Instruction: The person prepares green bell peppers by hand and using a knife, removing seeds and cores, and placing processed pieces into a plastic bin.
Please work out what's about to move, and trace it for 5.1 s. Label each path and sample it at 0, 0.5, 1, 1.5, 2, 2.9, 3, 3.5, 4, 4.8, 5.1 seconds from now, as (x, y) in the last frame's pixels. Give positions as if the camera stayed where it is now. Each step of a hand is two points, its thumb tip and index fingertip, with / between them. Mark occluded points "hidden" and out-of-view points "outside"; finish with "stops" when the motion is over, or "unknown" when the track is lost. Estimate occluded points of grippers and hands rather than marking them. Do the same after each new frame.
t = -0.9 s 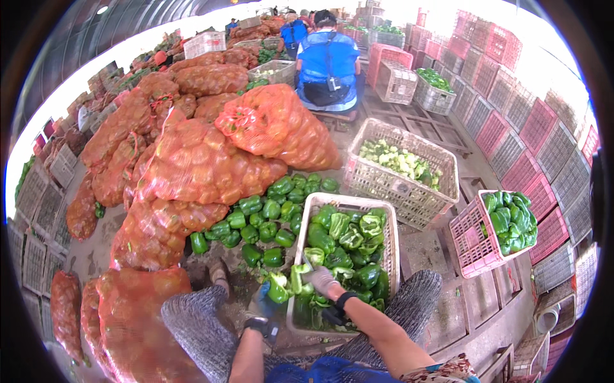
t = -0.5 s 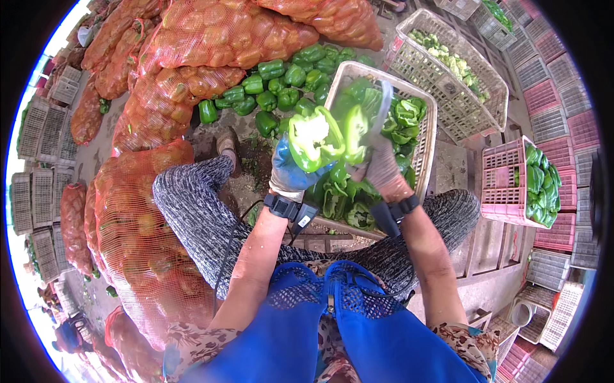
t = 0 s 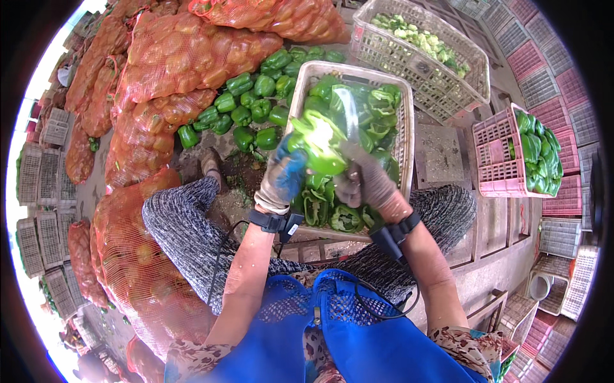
split green bell pepper: (319, 143) (320, 141) (323, 150) (340, 160) hidden hidden hidden hidden hidden hidden hidden
pale pepper core: hidden hidden hidden (303, 164) (315, 161) (324, 162) (326, 168) (331, 164) (332, 166) (313, 160) (307, 163)
metal knife: (350, 115) (337, 126) (344, 132) (367, 114) (335, 118) (348, 122) (351, 124) (374, 117) (377, 119) (352, 120) (411, 110)
left hand: (294, 155)/(304, 130) (324, 154)/(299, 125) (328, 163)/(310, 141) (301, 166)/(307, 152) (314, 174)/(302, 137) (316, 157)/(314, 155) (314, 158)/(316, 157) (307, 151)/(312, 145) (316, 158)/(329, 153) (305, 152)/(316, 154) (292, 149)/(308, 150)
right hand: (347, 143)/(341, 162) (333, 162)/(344, 130) (338, 171)/(342, 140) (366, 158)/(361, 159) (333, 144)/(335, 148) (334, 163)/(332, 153) (336, 166)/(333, 156) (349, 162)/(343, 153) (350, 162)/(346, 154) (333, 159)/(331, 159) (392, 118)/(378, 129)

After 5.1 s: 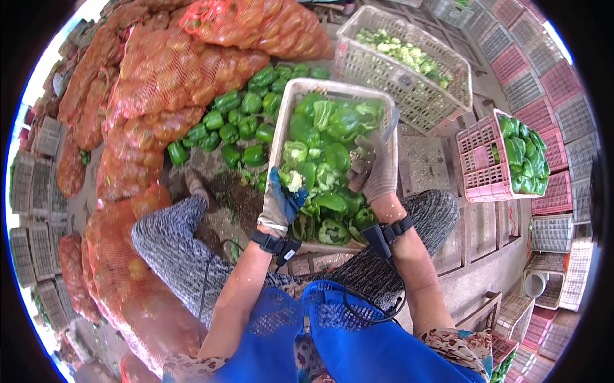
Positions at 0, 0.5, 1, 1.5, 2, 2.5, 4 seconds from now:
metal knife: (391, 124) (413, 121) (364, 122) (350, 123) (336, 125) (288, 145) (310, 162)
whole green bell pepper: (231, 155) (231, 155) (231, 155) (231, 155) (240, 163) (274, 136) (303, 167)
left hand: (278, 166)/(293, 166) (305, 48)/(309, 46) (234, 226)/(225, 222) (231, 165)/(216, 165) (231, 158)/(238, 157) (247, 124)/(274, 118) (295, 159)/(301, 156)
right hand: (373, 133)/(360, 144) (395, 120)/(377, 126) (365, 131)/(349, 138) (356, 135)/(340, 144) (337, 141)/(336, 139) (311, 170)/(313, 132) (321, 189)/(329, 166)

